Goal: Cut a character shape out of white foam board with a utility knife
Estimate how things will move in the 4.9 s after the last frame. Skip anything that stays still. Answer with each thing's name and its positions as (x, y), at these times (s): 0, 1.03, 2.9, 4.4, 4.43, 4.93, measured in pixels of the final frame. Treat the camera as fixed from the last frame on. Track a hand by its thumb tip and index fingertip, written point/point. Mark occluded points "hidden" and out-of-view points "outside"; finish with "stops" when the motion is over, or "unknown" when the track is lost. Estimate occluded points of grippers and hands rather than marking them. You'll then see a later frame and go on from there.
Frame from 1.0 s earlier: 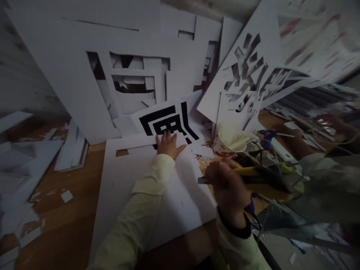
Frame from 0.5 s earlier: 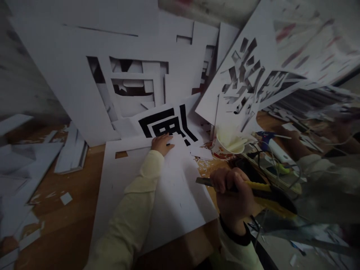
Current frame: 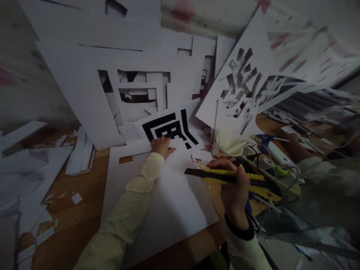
yellow and black utility knife: (236, 178) (193, 168) hidden (196, 170) (197, 171) (200, 170)
white foam board with a slot cut out: (157, 194) (150, 219) (151, 222) stops
left hand: (175, 148)/(170, 140) (177, 154)/(171, 157) stops
right hand: (240, 164)/(215, 170) (183, 168)/(189, 172) unknown

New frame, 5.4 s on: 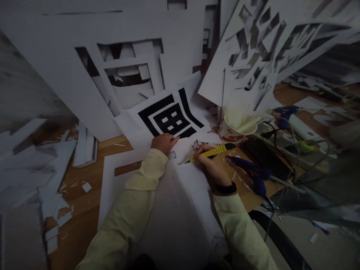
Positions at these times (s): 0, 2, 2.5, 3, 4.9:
yellow and black utility knife: (209, 153) (200, 153) (200, 154) (200, 155) hidden
right hand: (195, 157)/(199, 158) (188, 154)/(194, 159) unknown

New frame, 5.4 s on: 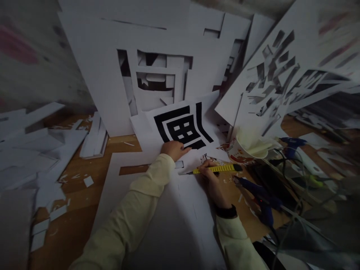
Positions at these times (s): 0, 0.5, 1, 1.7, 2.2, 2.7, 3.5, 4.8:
yellow and black utility knife: hidden (210, 169) (211, 168) (216, 169) (211, 168) (209, 168) (209, 166) (205, 163)

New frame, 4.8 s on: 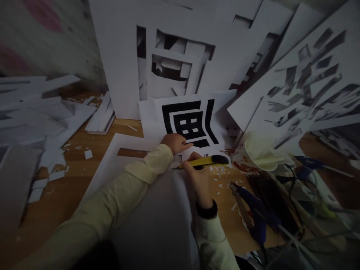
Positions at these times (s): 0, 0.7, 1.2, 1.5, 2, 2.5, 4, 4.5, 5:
yellow and black utility knife: (204, 161) (206, 165) (207, 166) (208, 165) (211, 165) (215, 166) (209, 161) (175, 157) (190, 154)
right hand: (185, 164)/(192, 169) (192, 156)/(198, 169) (195, 155)/(201, 169) (195, 154)/(201, 169) (198, 155)/(204, 168) (201, 155)/(208, 168) (187, 153)/(195, 161) (171, 159)/(180, 163) (170, 155)/(177, 159)

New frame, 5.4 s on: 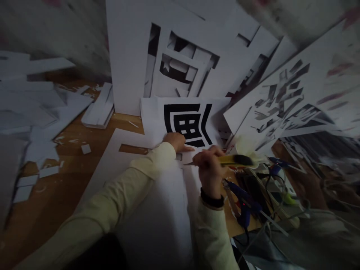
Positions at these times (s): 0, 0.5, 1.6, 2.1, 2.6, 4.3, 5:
yellow and black utility knife: (220, 160) (247, 208) (239, 239) (204, 183) (202, 181) (203, 191) (210, 211)
white foam board with a slot cut out: (146, 191) (150, 193) (156, 186) (157, 186) (155, 181) (153, 183) (152, 183)
left hand: (195, 149)/(181, 148) (197, 149)/(181, 148) (190, 144)/(181, 133) (191, 142)/(183, 135) stops
right hand: (206, 148)/(213, 161) (243, 191)/(237, 198) (223, 215)/(223, 200) (192, 166)/(192, 166) (189, 165)/(189, 163) (189, 177)/(189, 175) (192, 191)/(192, 192)

